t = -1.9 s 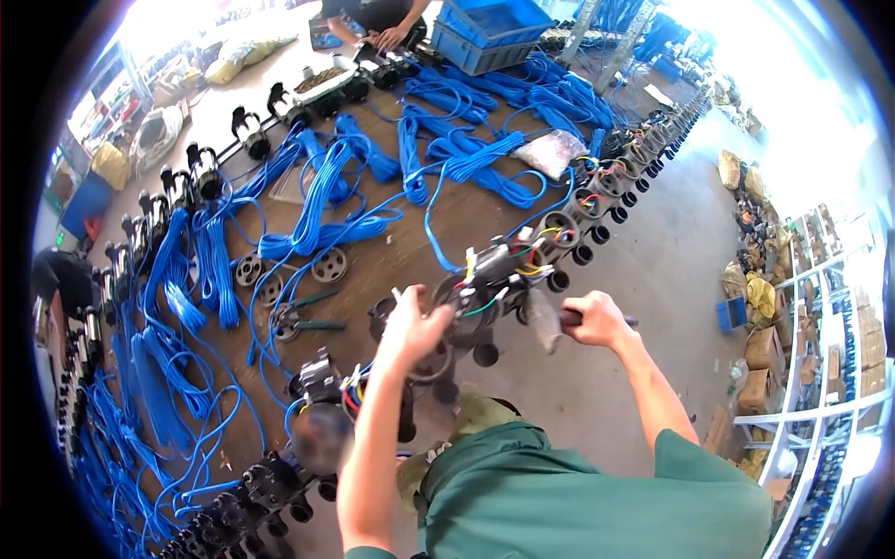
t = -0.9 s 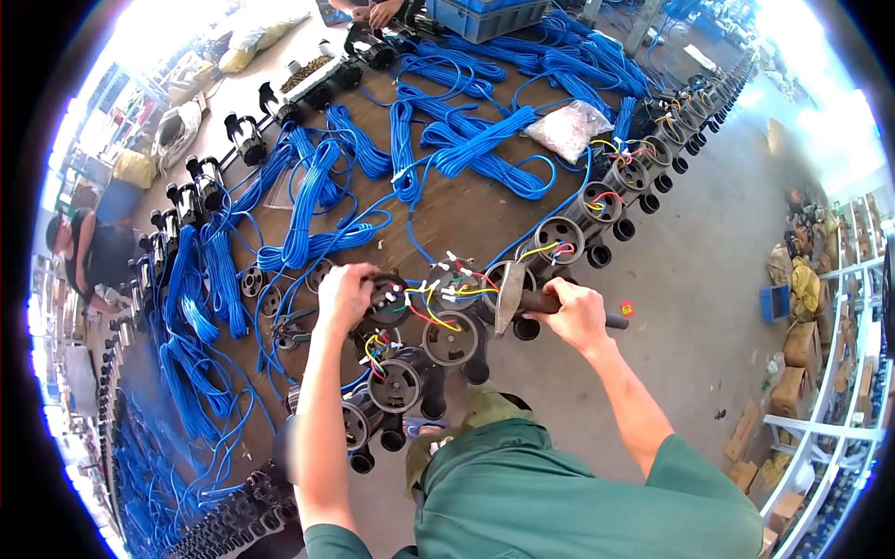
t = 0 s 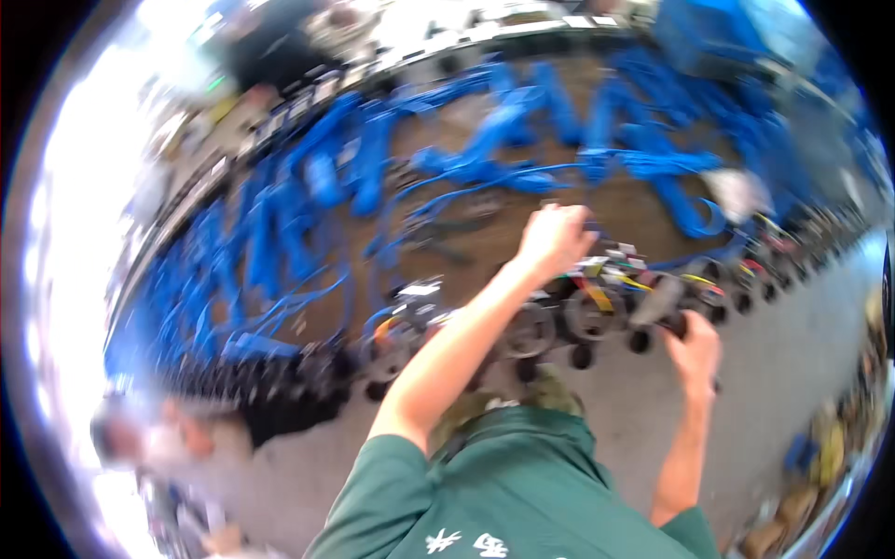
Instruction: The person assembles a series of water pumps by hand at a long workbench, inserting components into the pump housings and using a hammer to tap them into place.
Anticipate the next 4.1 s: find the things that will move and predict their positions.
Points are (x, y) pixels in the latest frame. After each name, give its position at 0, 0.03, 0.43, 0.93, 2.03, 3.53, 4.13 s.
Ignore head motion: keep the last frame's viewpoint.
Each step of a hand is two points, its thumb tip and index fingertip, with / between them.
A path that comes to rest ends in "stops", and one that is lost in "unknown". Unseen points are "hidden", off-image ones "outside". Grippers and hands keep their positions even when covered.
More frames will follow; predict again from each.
black pump cap with blue cable: hidden hidden (396, 310) (394, 322) (361, 306) (423, 318) (419, 339)
left hand: (552, 242)/(543, 229) (549, 241)/(540, 223) (397, 292)/(391, 296) (371, 308)/(367, 320) (348, 331)/(326, 294) (421, 368)/(398, 350) (407, 377)/(383, 361)
right hand: (651, 329)/(669, 319) (660, 332)/(679, 318) (465, 316)/(471, 292) (408, 323)/(404, 311) (356, 275)/(374, 294) (385, 266)/(399, 292) (378, 301)/(398, 310)

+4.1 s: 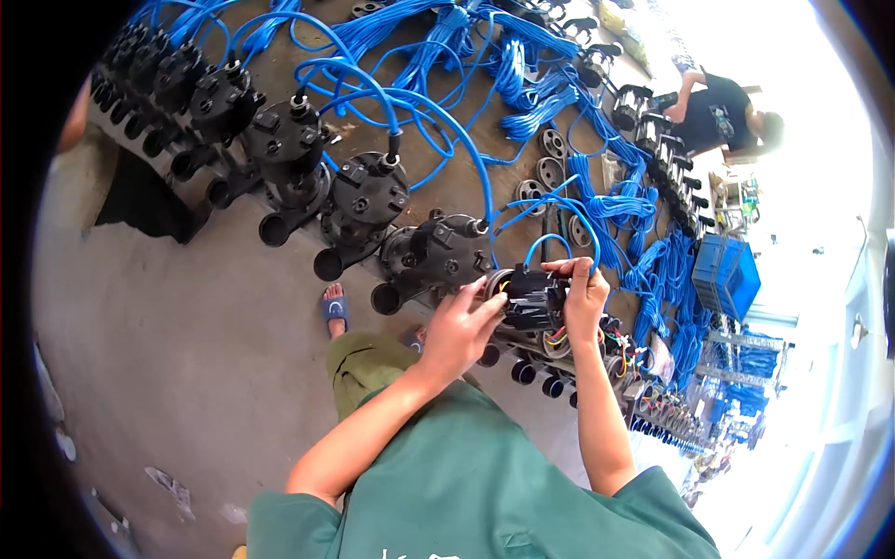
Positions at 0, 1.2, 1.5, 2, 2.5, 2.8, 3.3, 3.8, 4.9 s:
steel hammer with dark handle: (631, 400) (631, 400) (631, 400) (619, 409) (595, 378) (571, 335) (542, 311) (596, 319) (561, 365)
black pump cap with blue cable: (533, 299) (500, 296) (501, 302) (502, 302) (512, 298) (525, 296) (521, 293) (523, 294) (439, 312)
left hand: (496, 320)/(496, 288) (504, 298)/(499, 265) (506, 305)/(504, 268) (507, 304)/(507, 269) (507, 304)/(510, 273) (517, 304)/(522, 272) (522, 335)/(525, 270) (522, 333)/(523, 268) (437, 349)/(433, 331)
right hand: (580, 258)/(560, 270) (591, 170)/(574, 186) (614, 221)/(592, 227) (613, 419)/(619, 423) (580, 393)/(579, 391) (561, 363)/(569, 363) (539, 341)/(545, 338) (571, 351)/(570, 350) (539, 382)/(535, 396)

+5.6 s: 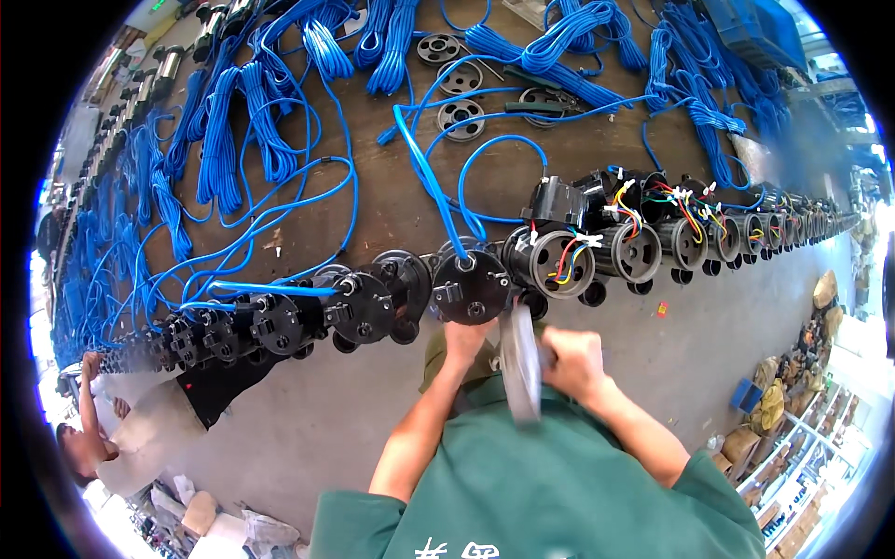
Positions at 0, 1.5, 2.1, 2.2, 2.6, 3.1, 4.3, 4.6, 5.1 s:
steel hammer with dark handle: (526, 359) (700, 248) (717, 246) stops
black pump cap with blue cable: (557, 203) (543, 214) (567, 189) (572, 184) (567, 171) (599, 196) (601, 231) (579, 248) (565, 278)
left hand: (490, 310)/(484, 289) (562, 234)/(514, 165) (546, 190)/(493, 166) (524, 189)/(498, 176) (546, 226)/(548, 219) (528, 260)/(526, 255) (554, 263)/(544, 250) (565, 287)/(549, 268) (561, 312)/(521, 273)
right hand: (538, 371)/(549, 363) (707, 258)/(720, 227) (546, 151)/(533, 166) (559, 150)/(546, 159) (569, 144)/(565, 153) (601, 161)/(580, 171) (578, 169)/(567, 173) (579, 177)/(573, 183) (584, 229)/(572, 228)

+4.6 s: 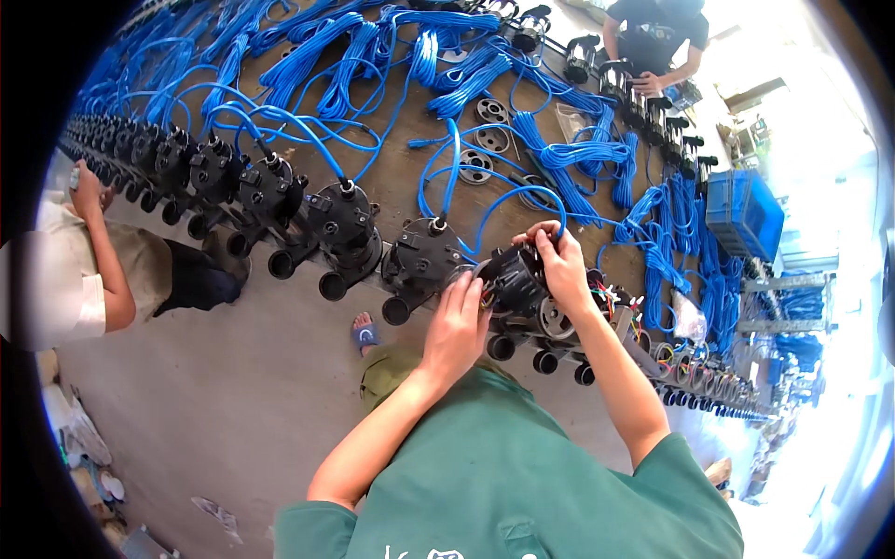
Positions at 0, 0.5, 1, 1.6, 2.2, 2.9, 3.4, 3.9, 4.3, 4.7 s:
steel hammer with dark handle: (636, 342) (636, 342) (636, 342) (636, 342) (616, 350) (578, 305) (604, 310) (606, 339) (603, 313) (595, 353)
black pump cap with blue cable: (515, 279) (502, 291) (492, 284) (486, 293) (488, 293) (501, 286) (501, 290) stops
left hand: (488, 313)/(482, 290) (475, 330)/(460, 280) (498, 290)/(492, 252) (493, 294)/(493, 262) (492, 294)/(495, 265) (508, 300)/(506, 252) (514, 320)/(507, 258) (508, 326)/(505, 261) (512, 318)/(500, 256) (510, 319)/(498, 256)
right hand: (539, 233)/(531, 236) (526, 262)/(517, 259) (499, 247)/(496, 246) (644, 285)/(644, 274) (618, 380)/(632, 376) (566, 353)/(566, 366) (570, 346)/(567, 355) (555, 341)/(552, 341) (570, 351)/(573, 358) (564, 375)/(549, 384)

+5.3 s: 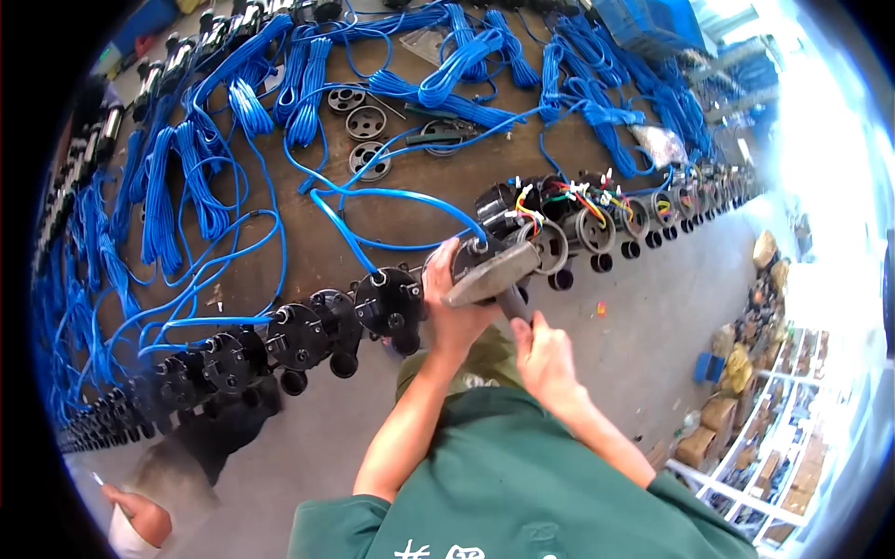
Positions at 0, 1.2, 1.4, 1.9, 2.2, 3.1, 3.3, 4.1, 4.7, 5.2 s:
steel hammer with dark handle: (498, 279) (536, 345) (555, 398) (545, 368) (560, 298) (582, 272) (583, 288) (540, 295) (653, 222) (660, 209)
black pump cap with blue cable: (478, 266) (447, 294) (449, 291) (452, 295) (452, 297) (450, 300) (448, 299) (474, 275) stops
black pump cap with blue cable: (501, 208) (501, 208) (501, 208) (501, 208) (501, 208) (501, 208) (501, 208) (501, 208) (501, 208) (454, 219)
left hand: (502, 290)/(455, 245) (480, 320)/(463, 305) (475, 315)/(457, 293) (484, 314)/(461, 290) (481, 317)/(462, 289) (478, 330)/(459, 314) (459, 352)/(433, 342) (494, 287)/(438, 253) (557, 284)/(548, 258) (456, 208)/(447, 213)
right hand: (524, 328)/(541, 342) (545, 356)/(548, 345) (551, 372)/(556, 366) (550, 367)/(553, 357) (552, 322)/(554, 321) (573, 298)/(581, 315) (574, 312)/(580, 319) (533, 340)/(546, 338) (660, 255)/(666, 276) (668, 230)/(672, 235)

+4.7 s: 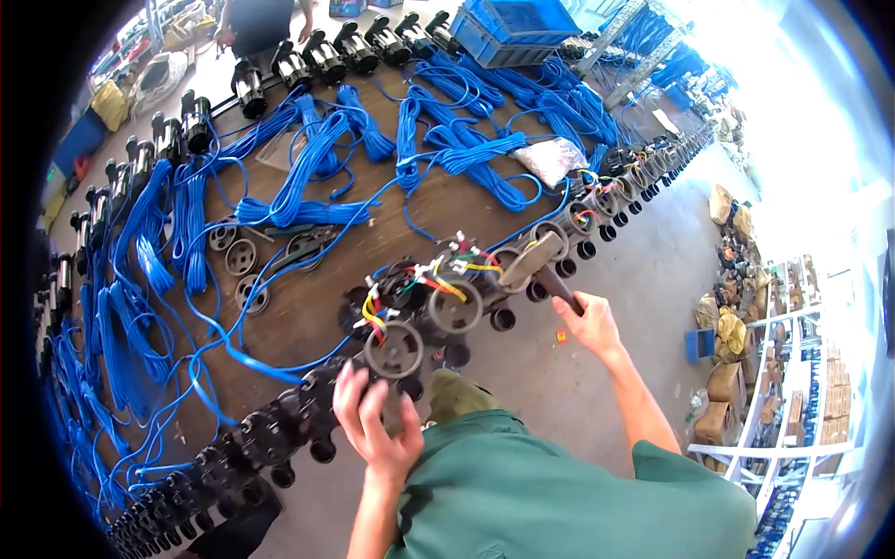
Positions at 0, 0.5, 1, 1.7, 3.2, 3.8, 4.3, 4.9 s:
steel hammer with dark handle: (540, 268) (554, 245) (562, 243) stops
black pump cap with blue cable: (361, 310) (334, 330) (358, 302) (381, 300) (398, 325) (395, 349) (391, 357) (395, 360)
left hand: (404, 394)/(375, 379) (333, 319)/(329, 325) (360, 309)/(327, 290) (409, 328)/(386, 314) (403, 376)/(392, 363) (386, 355)/(351, 334) (390, 355)/(368, 330) (396, 353)/(373, 332)
right hand: (557, 303)/(575, 321) (569, 266)/(579, 266) (359, 242)/(346, 279) (354, 266)/(349, 280) (375, 281)/(374, 288) (368, 332)/(360, 326) (338, 219)/(332, 235) (390, 394)/(404, 378)

